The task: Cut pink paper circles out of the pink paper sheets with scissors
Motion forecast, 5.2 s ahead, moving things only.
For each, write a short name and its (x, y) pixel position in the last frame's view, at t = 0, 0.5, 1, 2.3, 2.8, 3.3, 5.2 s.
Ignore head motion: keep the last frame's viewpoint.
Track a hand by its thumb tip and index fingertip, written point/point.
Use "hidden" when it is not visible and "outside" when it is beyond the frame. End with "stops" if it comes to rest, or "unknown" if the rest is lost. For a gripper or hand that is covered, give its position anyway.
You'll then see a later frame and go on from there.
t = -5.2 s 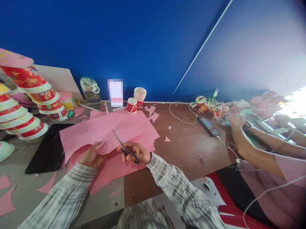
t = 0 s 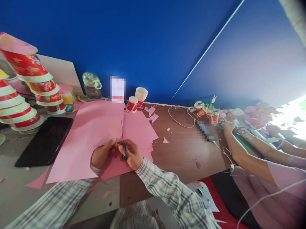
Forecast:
black-handled scissors: (123, 141) (123, 142) (122, 143) (120, 145) (118, 147) stops
right hand: (118, 146)/(119, 144) (117, 146)/(118, 144) (116, 147)/(118, 145) (114, 152)/(116, 148) (112, 156)/(115, 150) (113, 154)/(115, 149) (114, 156)/(115, 150)

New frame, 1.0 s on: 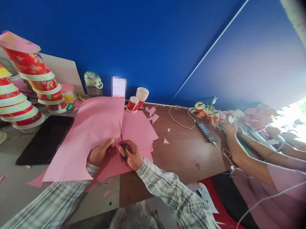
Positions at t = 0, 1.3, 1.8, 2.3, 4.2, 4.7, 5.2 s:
black-handled scissors: (122, 142) (120, 144) (119, 147) stops
left hand: (111, 138)/(111, 148) (106, 138)/(104, 146) unknown
right hand: (117, 147)/(119, 145) (115, 152)/(117, 147) (113, 155)/(115, 150) (114, 153)/(115, 148) (114, 156)/(116, 149) stops

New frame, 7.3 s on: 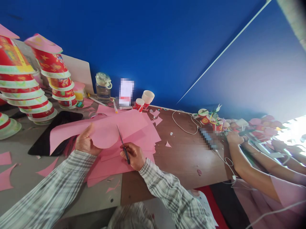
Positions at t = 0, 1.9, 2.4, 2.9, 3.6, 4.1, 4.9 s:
pink paper sheet with curved cutout: (105, 125) hidden hidden (111, 128) stops

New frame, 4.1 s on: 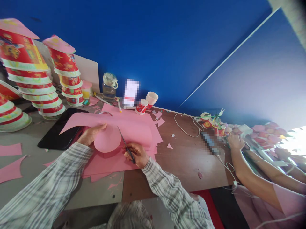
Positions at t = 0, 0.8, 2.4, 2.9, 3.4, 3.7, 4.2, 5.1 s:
black-handled scissors: (126, 146) (125, 147) (126, 141) (140, 152) (134, 149) (133, 142) (130, 147) (132, 148)
pink paper sheet with curved cutout: (115, 124) (116, 125) hidden (114, 124) (119, 125) (118, 130) (123, 130) (120, 119)
right hand: (123, 154)/(123, 149) (123, 156)/(123, 151) (123, 149)/(125, 141) (155, 159)/(132, 162) (143, 160)/(127, 156) (135, 148)/(126, 145) (128, 154)/(126, 148) (133, 156)/(126, 152)

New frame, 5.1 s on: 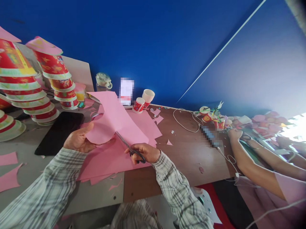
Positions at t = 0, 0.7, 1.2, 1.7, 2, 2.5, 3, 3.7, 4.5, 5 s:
black-handled scissors: (130, 149) (127, 146) (127, 145) (127, 144) (126, 144) (127, 142) stops
left hand: (90, 125)/(102, 122) (95, 123)/(107, 125) (99, 126)/(108, 124) (100, 127)/(110, 126) (100, 127)/(110, 125) (106, 130)/(110, 127) (108, 131)/(112, 125) (108, 131)/(111, 126) (106, 130)/(109, 126) (106, 129)/(108, 125)
right hand: (131, 157)/(125, 153) (128, 153)/(122, 150) (127, 152)/(120, 148) (127, 151)/(120, 146) (126, 152)/(121, 146) (126, 150)/(122, 145) (128, 150)/(121, 146) (128, 150)/(121, 147) (127, 148)/(121, 145) (125, 147)/(121, 145)

